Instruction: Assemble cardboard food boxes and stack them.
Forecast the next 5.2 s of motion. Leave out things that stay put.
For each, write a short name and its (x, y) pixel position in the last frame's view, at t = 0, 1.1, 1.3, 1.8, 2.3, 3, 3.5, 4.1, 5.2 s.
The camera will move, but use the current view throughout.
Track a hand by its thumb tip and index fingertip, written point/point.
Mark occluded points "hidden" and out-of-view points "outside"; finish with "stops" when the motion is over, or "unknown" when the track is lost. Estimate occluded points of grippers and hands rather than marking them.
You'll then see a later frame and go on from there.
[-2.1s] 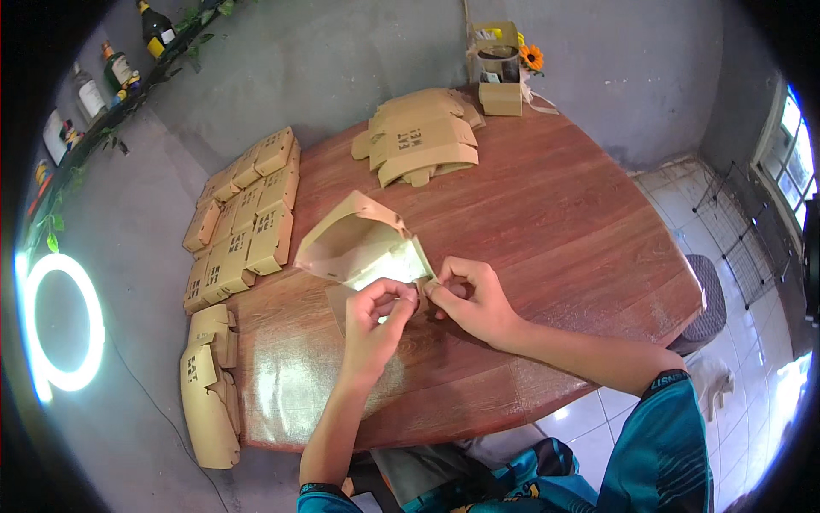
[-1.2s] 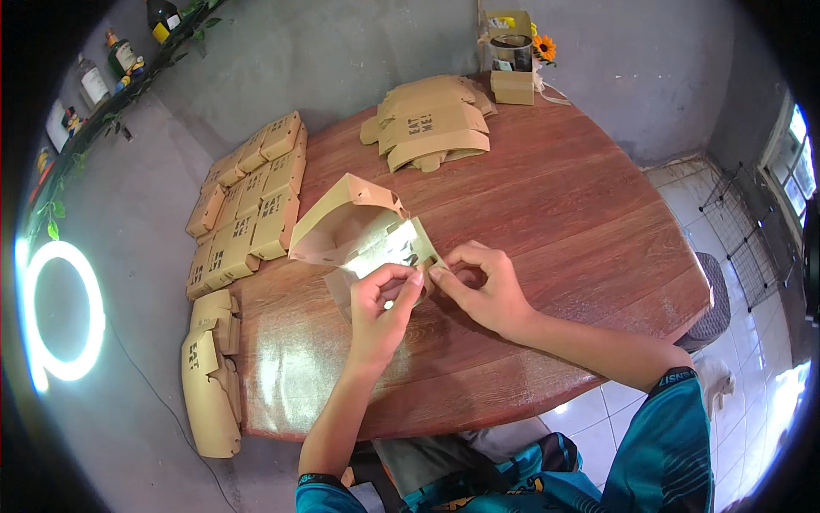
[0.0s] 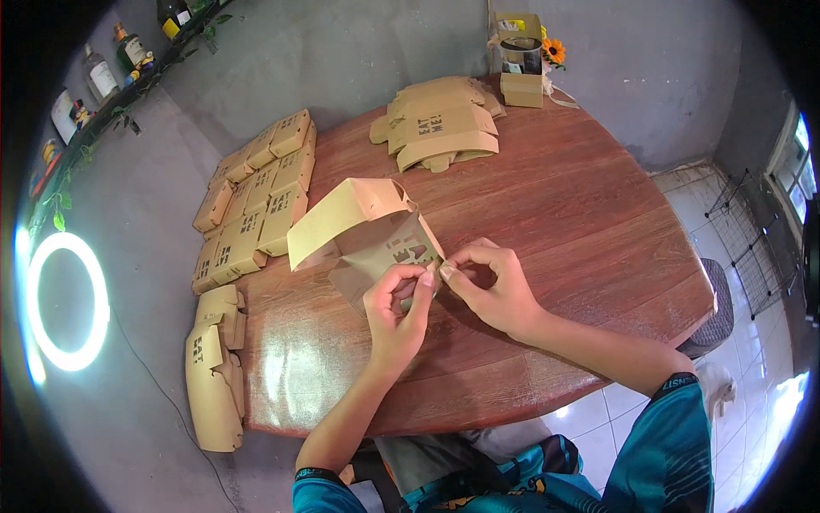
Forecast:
brown cardboard EAT ME food box: (372, 240) (361, 246) (361, 248) (365, 247) (381, 241) (409, 236) (418, 237) (419, 251) (424, 246)
left hand: (428, 275)/(432, 274) (425, 272)/(427, 268) (427, 278)/(429, 271) (424, 274)/(422, 266) (416, 280)/(413, 256) (393, 281)/(357, 217) (400, 276)/(376, 239) (400, 277)/(367, 246) (400, 273)/(371, 225)
right hand: (447, 272)/(446, 269) (448, 274)/(445, 264) (448, 278)/(444, 266) (442, 292)/(436, 259) (458, 307)/(432, 278) (451, 287)/(457, 230) (447, 269)/(471, 229) (449, 269)/(472, 234) (454, 261)/(469, 209)

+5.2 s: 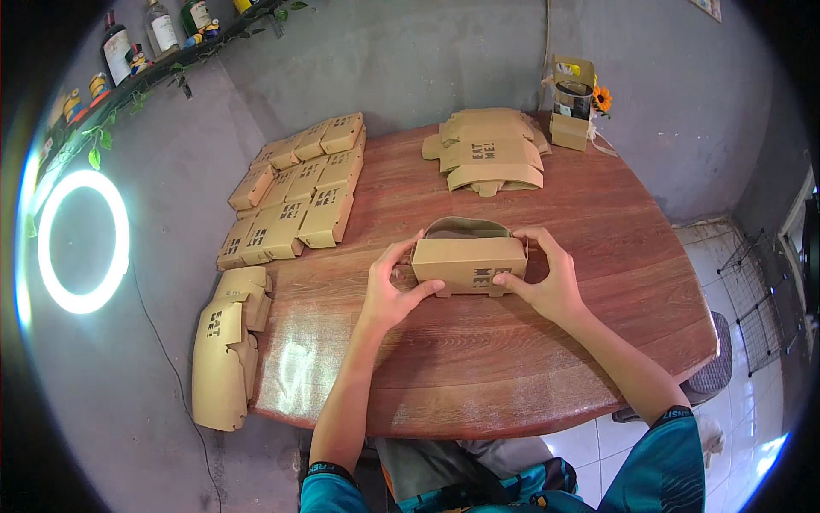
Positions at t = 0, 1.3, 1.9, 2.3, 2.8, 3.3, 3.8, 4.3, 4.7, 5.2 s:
brown cardboard EAT ME food box: (469, 262) (468, 271) (469, 279) (481, 275) (442, 250) (274, 174) stops
left hand: (441, 284)/(420, 234) (441, 294)/(422, 251) (438, 284)/(426, 243) (451, 313)/(442, 239) (424, 295)/(405, 228) (283, 197)/(253, 185) (279, 194)/(254, 192) (280, 193)/(260, 191) (223, 223)/(209, 236) (228, 235)/(215, 247)
right hand: (495, 279)/(515, 234) (497, 287)/(511, 247) (499, 270)/(508, 246) (512, 259)/(517, 249) (521, 259)/(524, 240) (517, 271)/(519, 249) (524, 279)/(525, 259) stops

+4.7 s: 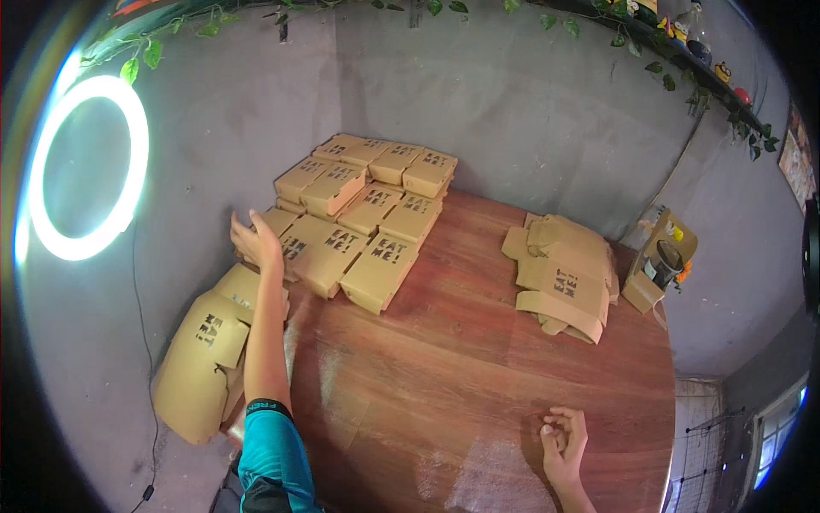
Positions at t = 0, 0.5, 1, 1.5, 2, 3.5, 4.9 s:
brown cardboard EAT ME box blank: (565, 282) (565, 282) (565, 282) (565, 282) (563, 281) (580, 229) (541, 413)
left hand: (256, 208)/(236, 211) (257, 223)/(237, 224) (277, 219)/(261, 207) (466, 330)/(473, 325) (548, 321)/(561, 286) (553, 237)/(550, 235) (494, 487)/(521, 438)
right hand: (543, 430)/(551, 414) (543, 425)/(550, 410) (542, 423)/(548, 409) (533, 419)/(542, 407) (519, 415)/(528, 404) (516, 411)/(523, 401) (521, 435)/(589, 401)

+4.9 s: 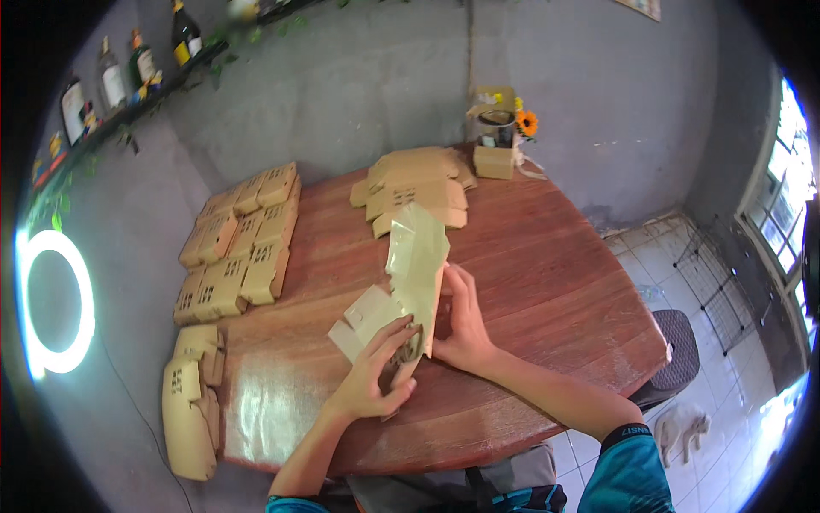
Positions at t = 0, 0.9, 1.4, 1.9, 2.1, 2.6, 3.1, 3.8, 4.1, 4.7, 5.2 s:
brown cardboard EAT ME box blank: (404, 292) (392, 323) (375, 344) (369, 348) (369, 352) (374, 345) (381, 351) (366, 352) (363, 351) (364, 354) (361, 348)
left hand: (415, 382)/(413, 326) (371, 347)/(394, 343) (405, 373)/(415, 363) (400, 351)/(397, 333) (403, 364)/(404, 345) (390, 357)/(404, 353) (399, 355)/(378, 327) (388, 351)/(386, 352) (389, 351)/(390, 358) (389, 356)/(388, 360) (389, 351)/(383, 346)
right hand: (419, 327)/(444, 260) (416, 362)/(389, 360) (418, 349)/(410, 333) (415, 350)/(404, 325) (414, 343)/(415, 302) (417, 350)/(406, 326) (411, 358)/(404, 339) (410, 363)/(408, 357) (402, 361)/(407, 353) (403, 351)/(409, 344) (406, 363)/(404, 351)

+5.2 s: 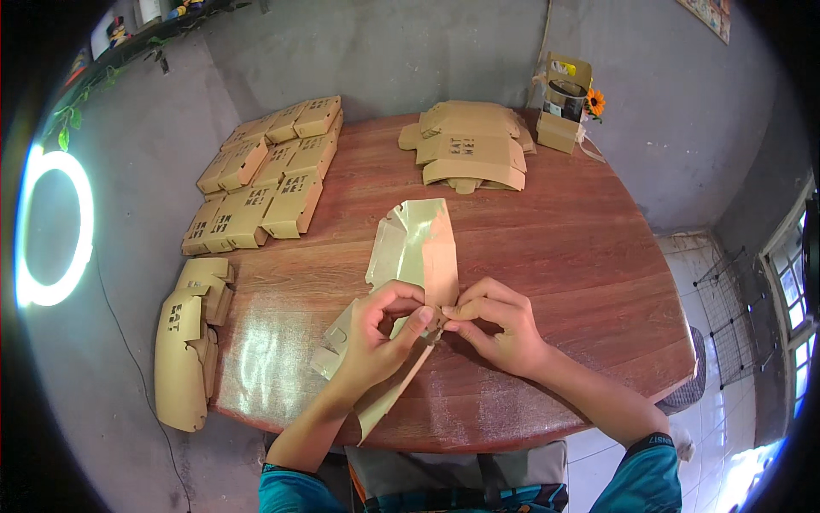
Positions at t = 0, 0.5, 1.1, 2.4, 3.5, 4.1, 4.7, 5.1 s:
brown cardboard EAT ME box blank: (400, 305) (403, 308) (402, 310) (401, 316) (396, 320) (391, 322) (393, 327) (378, 316)
left hand: (432, 312)/(426, 306) (429, 314)/(423, 313) (454, 354)/(443, 323) (448, 336)/(447, 322) (443, 332)/(436, 330) (440, 329)/(436, 330) (437, 321)/(429, 304) (419, 317)/(408, 287)
right hand: (448, 329)/(448, 315) (448, 337)/(451, 325) (442, 341)/(468, 266) (471, 324)/(462, 310) (469, 332)/(461, 324) (468, 331)/(460, 325) (455, 329)/(457, 320) (459, 336)/(438, 322)

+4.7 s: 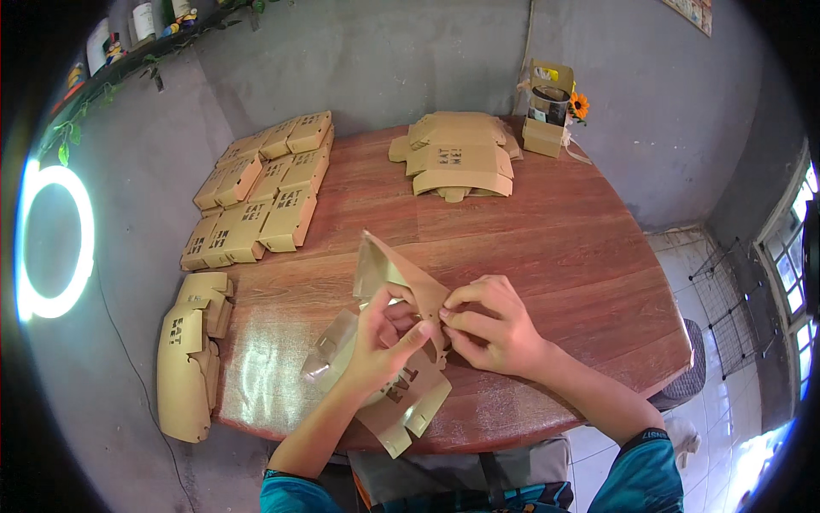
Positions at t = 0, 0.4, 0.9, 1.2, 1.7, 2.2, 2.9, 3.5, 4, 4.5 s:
brown cardboard EAT ME box blank: (389, 331) (375, 321) (431, 253) (434, 250) (417, 253) (407, 253) (385, 277) (380, 276) (390, 266) (398, 295)
left hand: (431, 323)/(423, 308) (414, 320)/(402, 292) (422, 340)/(425, 334) (418, 341)/(427, 332) (416, 324)/(411, 309) (423, 314)/(430, 314) (430, 323)/(435, 303) (430, 329)/(427, 307) (430, 325)/(427, 311) (444, 350)/(443, 334)
right hand: (450, 331)/(450, 321) (454, 337)/(433, 324) (482, 294)/(500, 223) (482, 278)/(483, 251) (450, 327)/(448, 320) (441, 332)/(449, 324) (450, 316)/(459, 310) (441, 328)/(444, 319) (450, 295)/(456, 279) (456, 311)/(454, 289)

